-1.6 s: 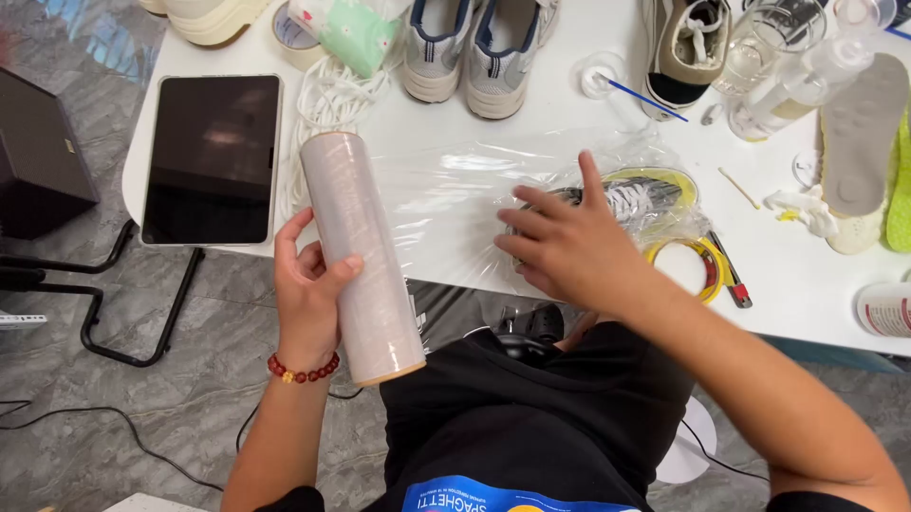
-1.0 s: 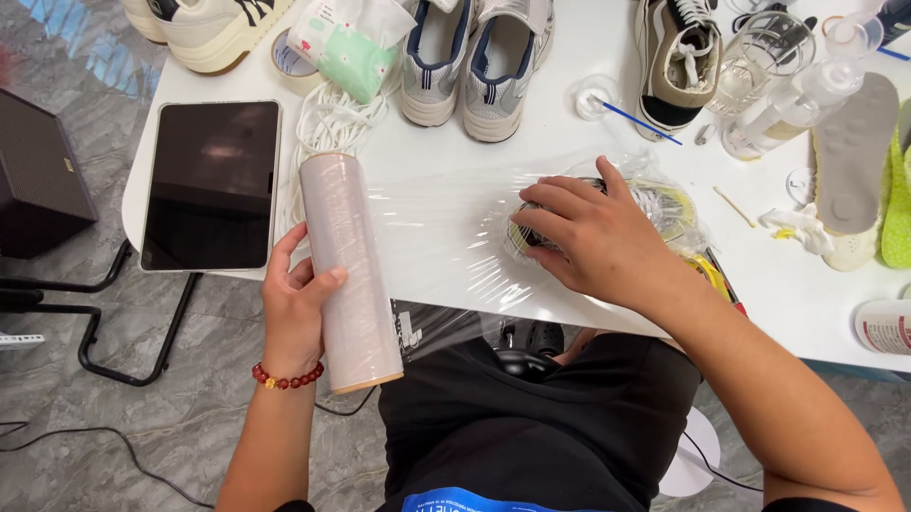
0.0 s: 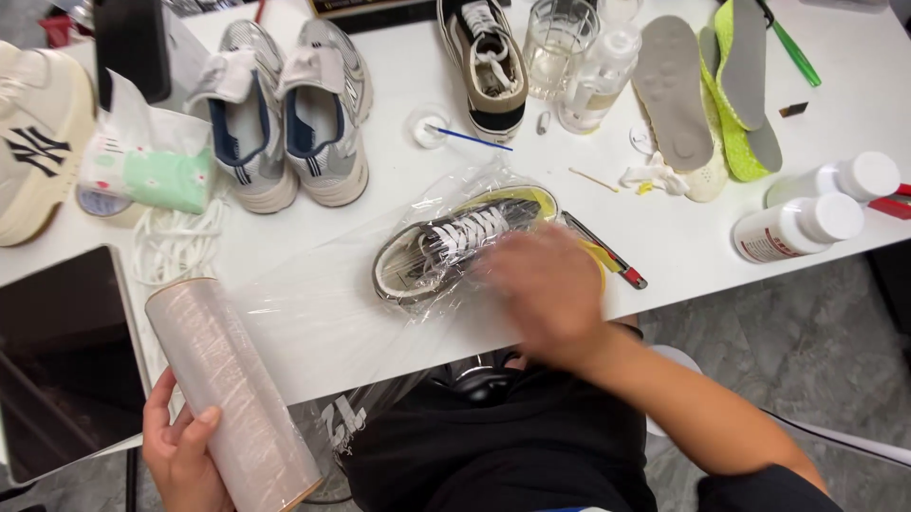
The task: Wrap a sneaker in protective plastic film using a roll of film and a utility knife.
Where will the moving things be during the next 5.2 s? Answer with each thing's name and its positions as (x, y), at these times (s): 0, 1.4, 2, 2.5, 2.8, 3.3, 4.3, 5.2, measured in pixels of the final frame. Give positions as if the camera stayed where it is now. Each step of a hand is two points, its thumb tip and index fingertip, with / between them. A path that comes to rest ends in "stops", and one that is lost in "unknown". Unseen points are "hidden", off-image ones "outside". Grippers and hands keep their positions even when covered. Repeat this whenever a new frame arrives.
roll of clear plastic film: (232, 398) (265, 373) (268, 379) (264, 378) (263, 376) (263, 370) (222, 407) (195, 394)
black and red utility knife: (605, 250) (375, 300) (343, 276) (348, 295) (364, 322) (431, 423) (402, 289) (397, 294)
left hand: (213, 410)/(176, 373) (332, 335)/(286, 281) (325, 337)/(288, 285) (325, 351)/(290, 279) (329, 349)/(293, 280) (334, 346)/(296, 274) (236, 362)/(125, 328) (207, 356)/(92, 318)
right hand: (501, 279)/(486, 267) (379, 355)/(363, 308) (341, 324)/(331, 281) (353, 346)/(340, 306) (373, 374)/(359, 336) (454, 487)/(432, 439) (419, 322)/(401, 289) (424, 322)/(402, 290)

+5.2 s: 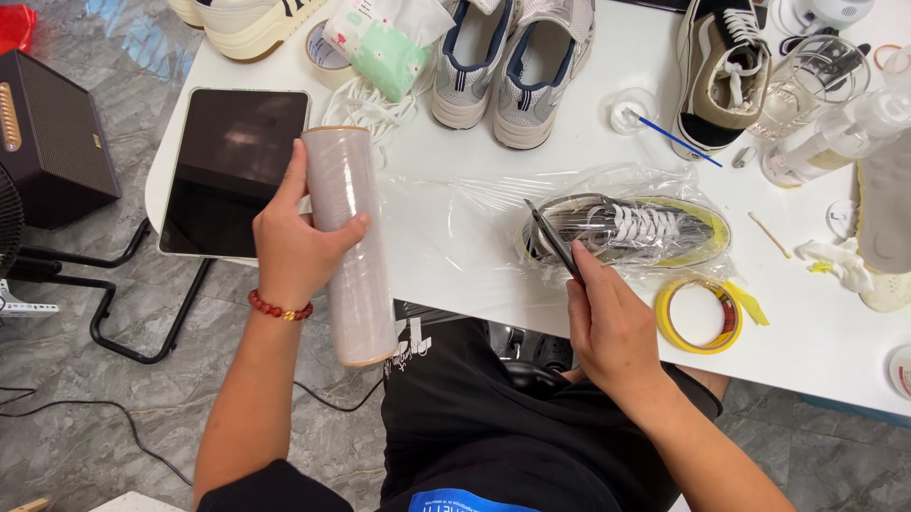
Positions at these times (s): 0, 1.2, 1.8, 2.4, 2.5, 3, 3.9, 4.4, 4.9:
roll of clear plastic film: (350, 245) (268, 175) (336, 150) (341, 129) stops
sneaker with yellow masking tape: (629, 230) (629, 230) (629, 230) (629, 230) (629, 230) (619, 261) (635, 270) (646, 267) (636, 271)
black and red utility knife: (557, 246) (616, 291) (805, 312) stops
left hand: (363, 219)/(296, 138) (304, 196)/(146, 115) (382, 200)/(245, 144) (460, 216)/(497, 189) (469, 213)/(493, 195) (482, 271)/(492, 265) (553, 356)/(535, 352) (565, 346)/(570, 344) (552, 336)/(566, 309)
right hand: (573, 284)/(577, 243) (609, 309)/(627, 274) (807, 347)/(814, 337) (487, 306)/(498, 275) (495, 284)/(490, 268) (545, 361)/(541, 345) (614, 369)/(613, 361) (604, 349)/(609, 336) (588, 365)/(599, 340)

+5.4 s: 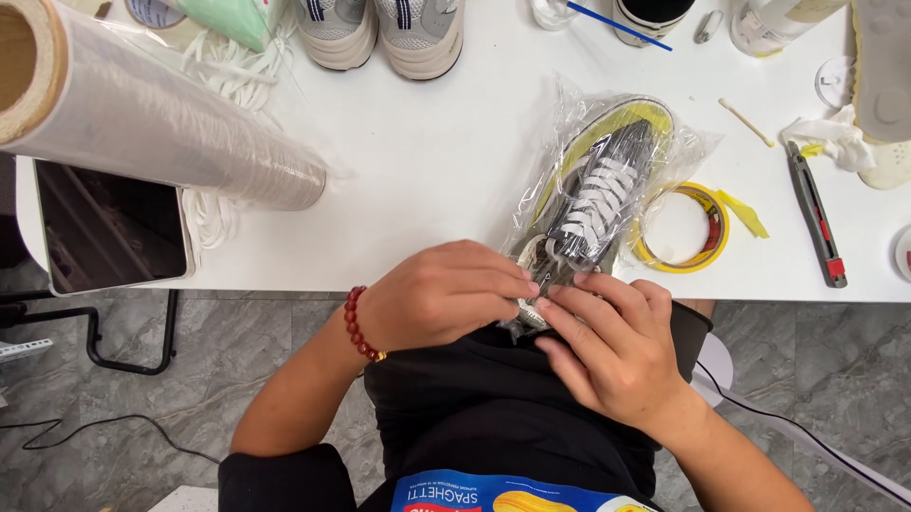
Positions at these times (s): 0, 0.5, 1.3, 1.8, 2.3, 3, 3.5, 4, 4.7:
sneaker with yellow masking tape: (594, 210) (596, 217) (585, 214) (598, 213) (558, 186) (525, 205) (534, 204) (533, 204) (547, 207)
left hand: (510, 319)/(508, 310) (520, 314)/(530, 310) (550, 325)/(494, 269) (568, 298)/(535, 252) (481, 245)/(456, 176) (518, 314)/(508, 286) (507, 265)/(499, 274) (512, 262)/(504, 269) (527, 285)/(516, 288)
right hand: (541, 342)/(542, 300) (526, 330)/(549, 311) (534, 331)/(538, 301) (721, 204)/(790, 141) (650, 209)/(647, 194) (625, 238)/(635, 231) (630, 231)/(640, 222) (629, 226)/(641, 221) (541, 271)/(541, 253)

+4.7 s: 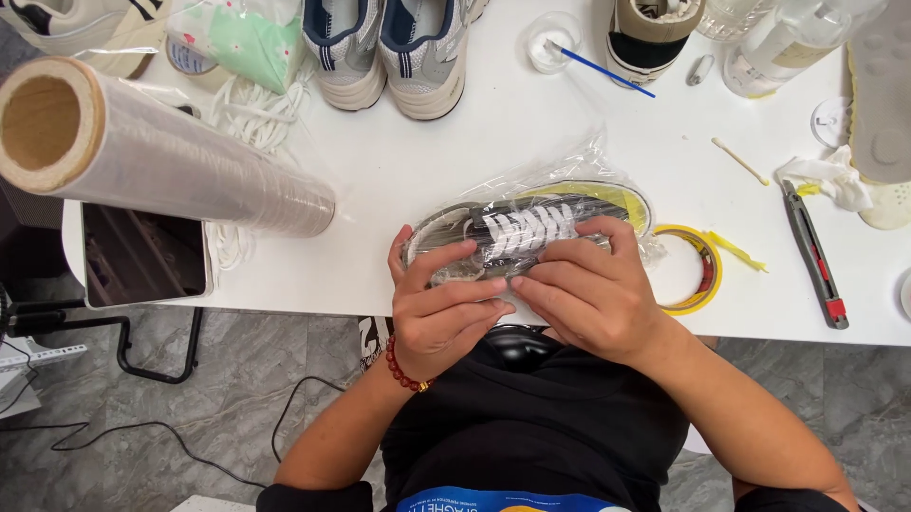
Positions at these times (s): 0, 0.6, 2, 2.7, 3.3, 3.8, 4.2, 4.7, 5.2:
left hand: (511, 307)/(499, 310) (505, 314)/(487, 305) (495, 312)/(487, 310) (493, 300)/(485, 309) (535, 278)/(545, 260) (542, 272)/(556, 259) (552, 276)/(555, 269) (547, 264)/(576, 255) (561, 268)/(564, 256)
right hand: (522, 294)/(518, 278) (526, 309)/(516, 282) (530, 312)/(528, 307) (523, 282)/(536, 283) (631, 283)/(641, 250) (640, 289)/(622, 261) (625, 254)/(616, 243) (609, 245)/(614, 229) (590, 259)/(616, 247)

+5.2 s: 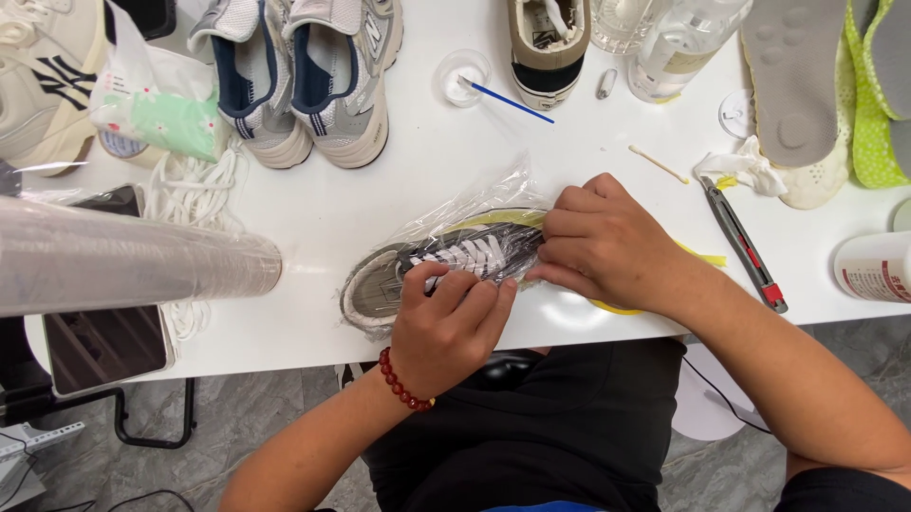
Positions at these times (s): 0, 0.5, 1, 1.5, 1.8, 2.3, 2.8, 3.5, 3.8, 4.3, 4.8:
sneaker with yellow masking tape: (455, 265) (456, 270) (468, 273) (462, 273) (454, 274) (460, 271) (435, 310) (424, 334) (409, 335) (437, 337) (439, 326)
left hand: (505, 296)/(506, 284) (464, 335)/(466, 319) (436, 336)/(352, 288) (427, 322)/(381, 297) (419, 322)/(380, 297) (422, 315)/(401, 297) (401, 323)/(394, 308) (397, 363)/(391, 383) (397, 406)/(340, 353) (404, 341)/(396, 295) (404, 318)/(404, 297)
right hand: (534, 282)/(555, 267) (586, 230)/(590, 193) (474, 311)/(468, 299) (465, 306)/(471, 294) (466, 302)/(472, 292) (460, 306)/(430, 284) (411, 364)/(392, 343) (522, 295)/(512, 262) (510, 300)/(504, 284) (534, 311)/(527, 297) (534, 305)/(525, 293)

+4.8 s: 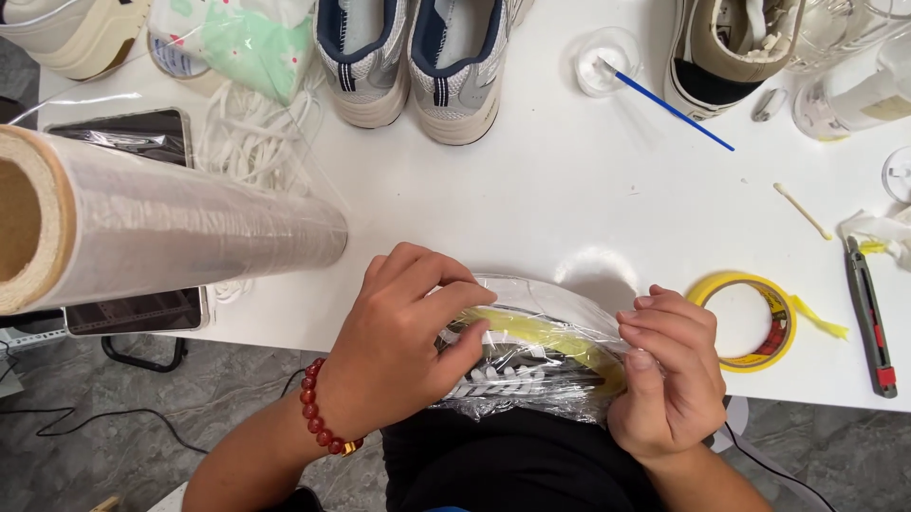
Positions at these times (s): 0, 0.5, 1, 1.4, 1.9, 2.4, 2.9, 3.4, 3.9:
sneaker with yellow masking tape: (520, 346) (512, 336) (498, 329) (498, 327) (504, 329) (505, 328) (514, 322) stops
left hand: (481, 330)/(486, 306) (493, 319)/(491, 312) (494, 335)/(495, 325) (481, 356)/(499, 315) (464, 361)/(461, 305) (471, 331)/(475, 315) (471, 328)/(474, 313) (470, 328)/(473, 313) (473, 317)/(476, 301)
right hand: (635, 343)/(625, 327) (600, 363)/(608, 348) (573, 354)/(577, 350) (572, 379)/(572, 363) (585, 352)/(585, 352) (546, 360)/(565, 362) (581, 387)/(649, 354) (595, 334)/(604, 331) (548, 373)/(583, 332)

